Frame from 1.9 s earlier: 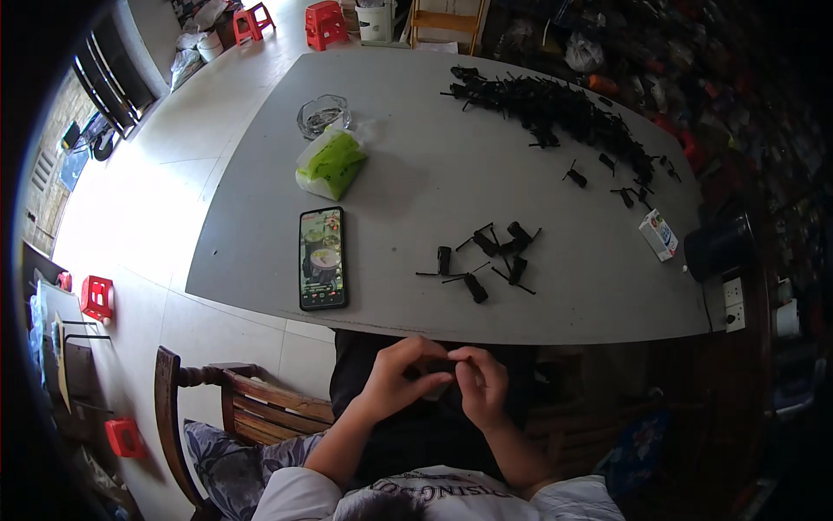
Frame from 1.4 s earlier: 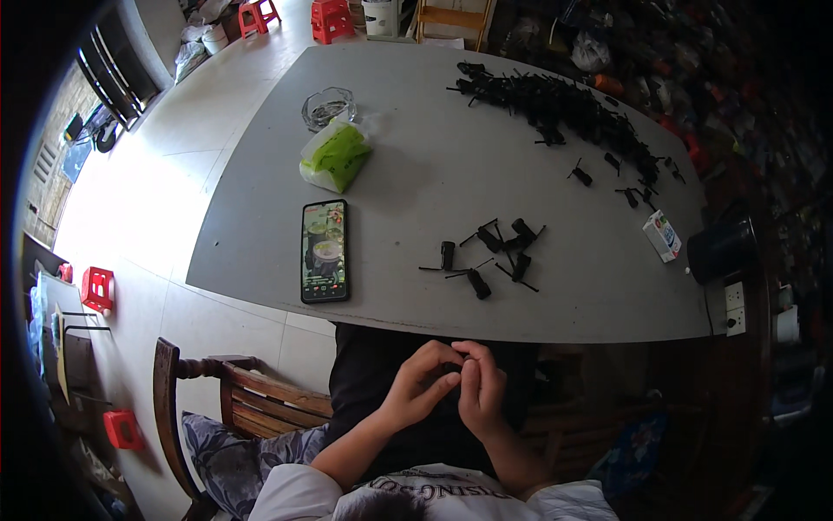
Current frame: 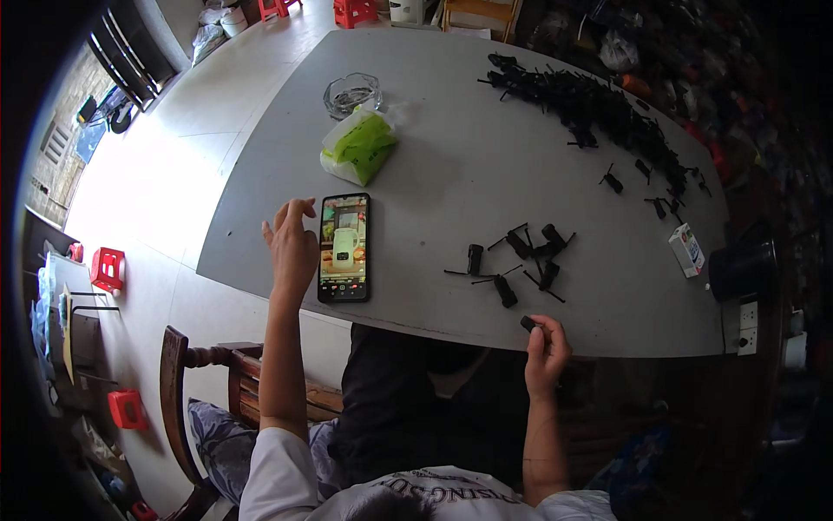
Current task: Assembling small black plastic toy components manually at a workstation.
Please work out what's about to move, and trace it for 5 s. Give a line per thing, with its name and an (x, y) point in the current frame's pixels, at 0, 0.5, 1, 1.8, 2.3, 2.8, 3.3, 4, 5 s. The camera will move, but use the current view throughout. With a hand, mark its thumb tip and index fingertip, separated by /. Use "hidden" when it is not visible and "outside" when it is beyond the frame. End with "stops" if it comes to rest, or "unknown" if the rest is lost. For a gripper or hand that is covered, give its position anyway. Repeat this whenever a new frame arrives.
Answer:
small black plastic part: (532, 326) (530, 326) (529, 325) (483, 375) (478, 399) (458, 455) hidden hidden hidden
small black plastic part: (504, 289) (504, 289) (504, 289) (504, 289) (504, 289) (504, 289) (508, 290) (478, 395) (477, 415)
left hand: (299, 238)/(309, 214) (332, 235)/(345, 212) (310, 261)/(324, 232) (464, 407)/(487, 392) (481, 420)/(475, 399) (452, 468)/(457, 448) (444, 397)/(439, 404) (464, 416)/(476, 391) (478, 432)/(476, 412)
right hand: (536, 328)/(533, 320) (534, 328)/(531, 320) (533, 327)/(530, 319) (497, 369)/(489, 373) (505, 388)/(475, 391) (453, 463)/(452, 455) (507, 298)/(517, 283) (489, 409)/(473, 383) (492, 401)/(479, 397)

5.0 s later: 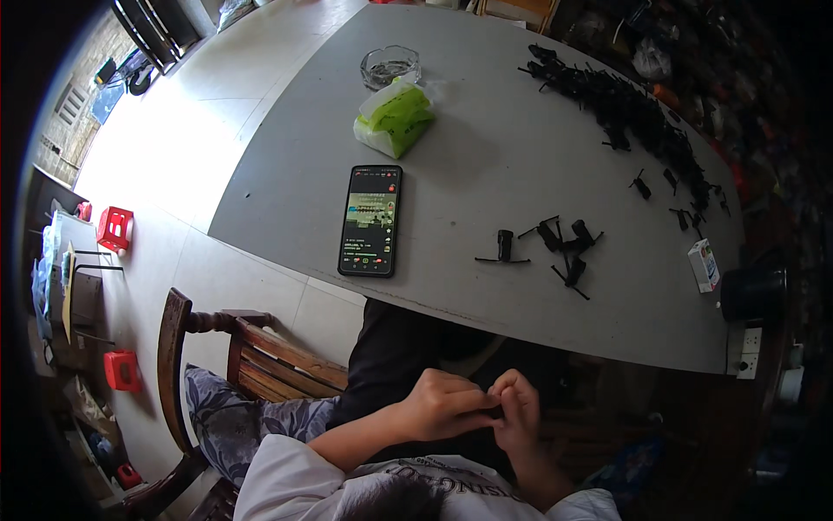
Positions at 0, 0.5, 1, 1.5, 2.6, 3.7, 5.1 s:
black smartphone: (371, 220) (371, 220) (371, 220) (371, 220) (371, 220) (371, 220) (390, 233)
small black plastic part: (495, 405) (471, 420) hidden hidden hidden hidden hidden
small black plastic part: (505, 245) (505, 245) (484, 286) (476, 378) (471, 376) (479, 373) hidden
left hand: (492, 423)/(493, 402) (467, 436)/(474, 417) (442, 351)/(447, 350) (475, 400)/(475, 377) (458, 397)/(462, 377) (463, 375)/(475, 366) (397, 328)/(361, 269)
right hand: (511, 391)/(495, 387) (475, 425)/(468, 409) (490, 311)/(494, 307) (489, 373)/(489, 374) (472, 401)/(474, 380) (501, 384)/(498, 376) (424, 305)/(437, 251)

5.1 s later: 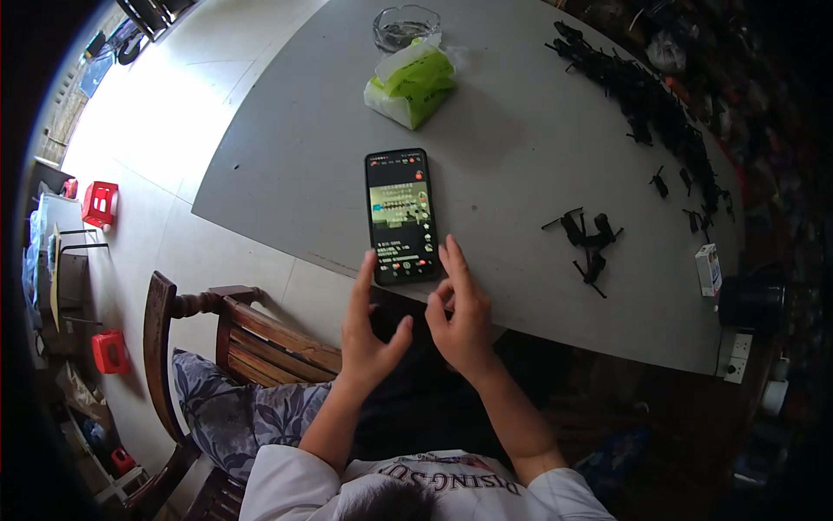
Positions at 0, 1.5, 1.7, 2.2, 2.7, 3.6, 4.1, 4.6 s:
black smartphone: (402, 216) (424, 241) stops
small black plastic part: hidden (474, 370) (481, 387) (463, 382) (446, 380) (530, 308) (506, 306) (497, 289)
left hand: (406, 321)/(367, 255) (465, 375)/(463, 363) (465, 388)/(464, 376) (451, 392)/(450, 378) (439, 388)/(439, 373) (387, 291)/(386, 288) (420, 293)/(421, 292) (348, 303)/(350, 303)
right hand: (436, 296)/(455, 239) (495, 386)/(487, 365) (501, 382)/(479, 364) (462, 390)/(468, 379) (457, 379)/(459, 377) (525, 306)/(540, 301) (502, 303)/(515, 298) (493, 287)/(502, 281)

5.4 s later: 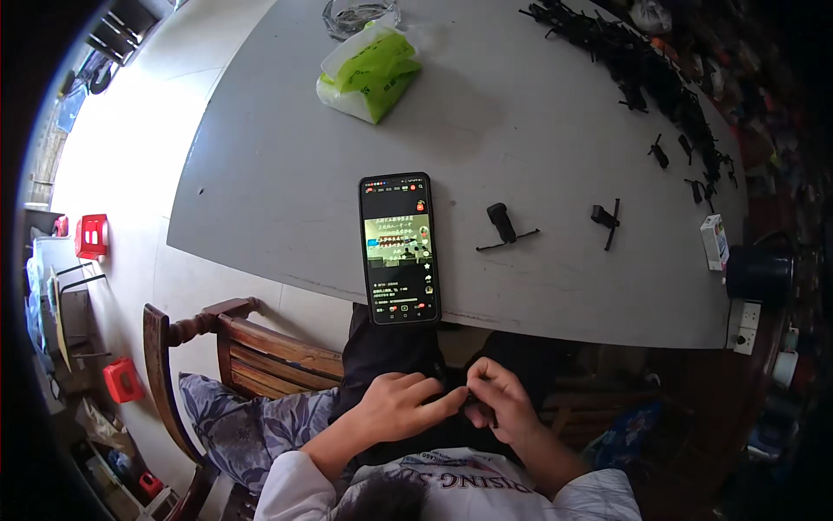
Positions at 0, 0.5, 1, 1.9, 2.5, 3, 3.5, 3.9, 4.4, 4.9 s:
small black plastic part: (475, 402) (469, 398) (455, 436) (453, 393) (463, 399) (474, 396) (457, 444) (469, 433) hidden hidden
small black plastic part: (501, 224) (501, 224) (501, 224) (501, 224) (501, 224) (501, 224) (501, 224) (501, 224) (503, 225) (475, 389)
left hand: (449, 408)/(462, 390) (461, 411)/(461, 393) (450, 442)/(441, 428) (452, 402)/(458, 380) (460, 417)/(475, 381) (460, 415)/(463, 389) (449, 452)/(461, 432) (462, 443)/(472, 423) (476, 380)/(492, 354) (467, 410)/(465, 391)
right hand: (472, 379)/(471, 384) (474, 378)/(469, 385) (458, 445)/(459, 440) (464, 408)/(464, 390) (463, 404)/(477, 394) (506, 381)/(468, 389) (458, 456)/(453, 448) (470, 443)/(469, 429) (510, 263)/(507, 249) (489, 402)/(485, 392)

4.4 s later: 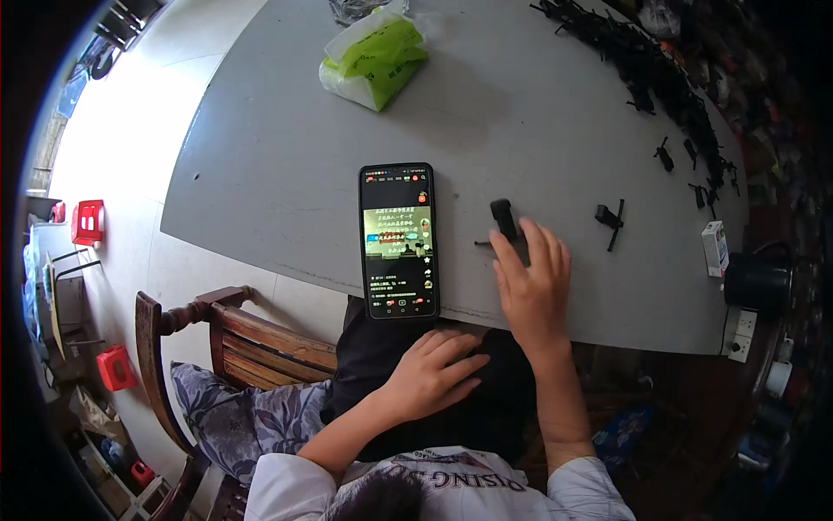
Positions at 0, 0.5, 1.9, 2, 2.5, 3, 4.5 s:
small black plastic part: (504, 220) (470, 390) (472, 389) hidden hidden hidden hidden
small black plastic part: (609, 219) (609, 219) (609, 219) (609, 219) (577, 238) (481, 405) (454, 389)
left hand: (470, 378)/(487, 352) (461, 409)/(459, 390) (469, 401)/(471, 390) (461, 402)/(464, 393) (446, 385)/(448, 390) (466, 425)/(470, 399) (452, 406)/(450, 372)
right hand: (508, 260)/(506, 245) (484, 402)/(479, 391) (477, 392)/(475, 366) (498, 372)/(491, 356) (580, 253)/(580, 228) (528, 407)/(477, 387) (458, 401)/(467, 375)

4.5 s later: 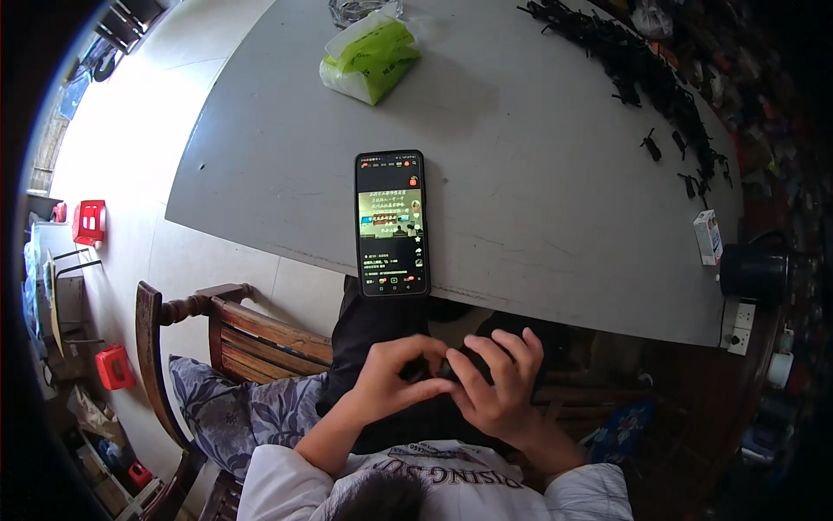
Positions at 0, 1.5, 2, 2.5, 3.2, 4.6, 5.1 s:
bunch of black plastic parts: hidden (664, 75) (630, 57) (625, 73) (591, 161) (584, 191) (584, 191)
small black plastic part: hidden hidden hidden hidden hidden (480, 218) (482, 374)
left hand: (447, 385)/(445, 351) (457, 372)/(460, 368) (463, 368)/(464, 367) (479, 356)/(481, 348) (466, 382)/(456, 384) (451, 455)/(485, 451) (470, 382)/(475, 357)
right hand: (453, 381)/(462, 353) (634, 168)/(652, 151) (627, 39)/(646, 36) (619, 50)/(628, 45) (574, 161)/(583, 120) (479, 243)/(471, 230) (511, 386)/(483, 349)

